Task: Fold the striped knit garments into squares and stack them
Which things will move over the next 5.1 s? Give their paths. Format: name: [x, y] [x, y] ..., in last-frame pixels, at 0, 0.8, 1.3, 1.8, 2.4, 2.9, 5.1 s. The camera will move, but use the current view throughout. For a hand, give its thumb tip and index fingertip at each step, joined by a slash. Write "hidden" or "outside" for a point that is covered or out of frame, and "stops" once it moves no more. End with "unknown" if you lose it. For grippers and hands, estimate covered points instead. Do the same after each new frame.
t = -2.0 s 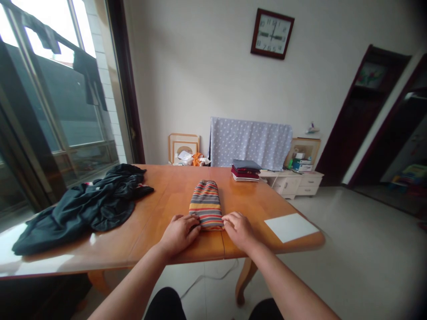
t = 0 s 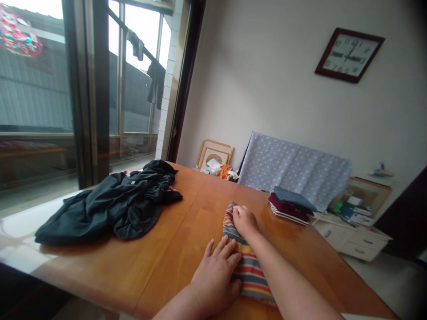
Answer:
multicolored striped knit sweater: [244, 249] [246, 247] [244, 245] [254, 248] [257, 252] [254, 251] [207, 266]
left hand: [240, 288]/[247, 259] [240, 285]/[250, 260] [241, 284]/[250, 263] [245, 274]/[246, 253] [238, 265]/[223, 266] [244, 275]/[228, 272] [175, 254]/[178, 252]
right hand: [235, 210]/[232, 210] [238, 206]/[235, 205] [244, 238]/[246, 226] [284, 267]/[274, 260] [283, 298]/[276, 284] [271, 295]/[264, 289] unknown

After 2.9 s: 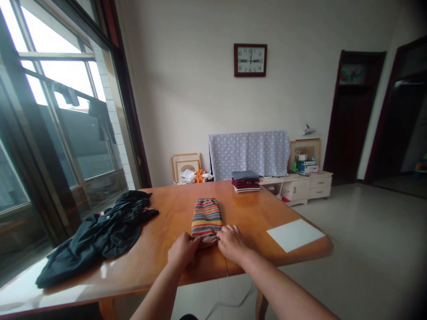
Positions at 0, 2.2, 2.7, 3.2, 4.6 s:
multicolored striped knit sweater: [207, 221] [180, 246] [183, 245] [187, 234] [207, 226]
left hand: [201, 237]/[193, 242] [155, 248]/[158, 247] [155, 244]/[155, 243] [168, 220]/[166, 225] [207, 233]/[207, 221]

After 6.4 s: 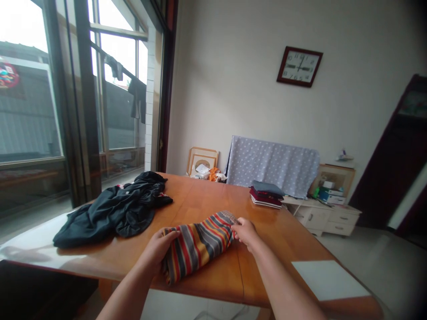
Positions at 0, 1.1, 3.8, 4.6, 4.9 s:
multicolored striped knit sweater: [200, 244] [232, 239] [234, 238] [233, 241] [231, 242]
left hand: [182, 229]/[178, 232] [222, 253]/[220, 249] [205, 216]/[200, 218] [210, 214]/[207, 210] [208, 213]/[205, 210]
right hand: [232, 225]/[233, 226] [266, 241]/[263, 243] [281, 217]/[280, 216] [266, 231]/[269, 224] [265, 233]/[267, 227]

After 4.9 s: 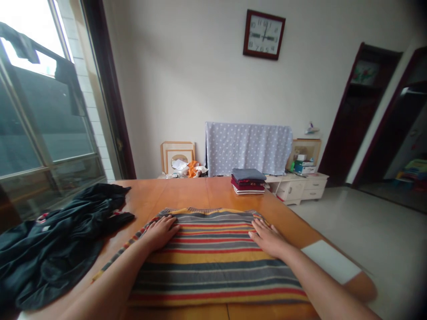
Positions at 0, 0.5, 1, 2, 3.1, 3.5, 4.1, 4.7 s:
multicolored striped knit sweater: [213, 253] [215, 249] [213, 257] [207, 278] [207, 276] [211, 280] [202, 265] [203, 269]
left hand: [180, 225]/[178, 220] [174, 215]/[178, 202] [170, 214]/[171, 213] [134, 300]/[134, 289] [120, 292]/[125, 284] [151, 251]/[152, 248] unknown
right hand: [251, 231]/[252, 221] [252, 217]/[248, 204] [258, 216]/[255, 215] [295, 289]/[287, 280] [305, 299]/[291, 285] [294, 248]/[284, 241] [253, 262]/[262, 241] [256, 270]/[262, 242]

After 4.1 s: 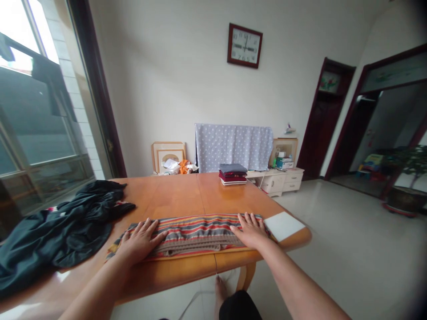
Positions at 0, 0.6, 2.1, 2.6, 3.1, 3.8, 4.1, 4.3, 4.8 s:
multicolored striped knit sweater: [195, 235] [196, 236] [190, 237] [182, 237] [169, 240] [170, 239] [170, 237] [167, 237] [169, 234]
right hand: [232, 227]/[240, 215] [233, 230]/[240, 215] [259, 229]/[262, 231] [244, 209]/[246, 209] [203, 224]/[204, 224] [223, 212]/[223, 217] [211, 214]/[208, 211] [196, 226]/[194, 218] [187, 238]/[189, 225]

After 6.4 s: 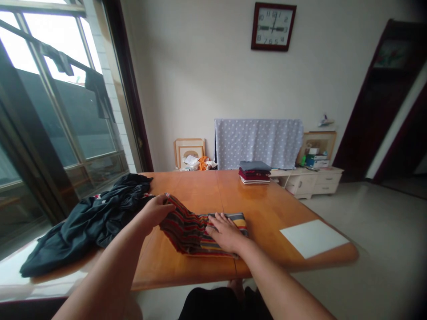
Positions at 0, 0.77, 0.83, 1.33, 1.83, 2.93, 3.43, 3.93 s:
multicolored striped knit sweater: [199, 232] [225, 233] [224, 234] [227, 233] [202, 229] [196, 238] [201, 235] [202, 236]
left hand: [177, 209]/[177, 204] [225, 203]/[222, 209] [219, 202]/[217, 208] [217, 225]/[219, 226] [174, 208]/[189, 204] [124, 223]/[154, 214] [178, 214]/[190, 212] [205, 244]/[206, 229]
right hand: [208, 226]/[210, 216] [246, 212]/[239, 217] [243, 217]/[238, 218] [240, 224]/[239, 221] [196, 204]/[193, 199] [177, 209]/[176, 211] [190, 205]/[184, 212] [213, 219]/[215, 224]

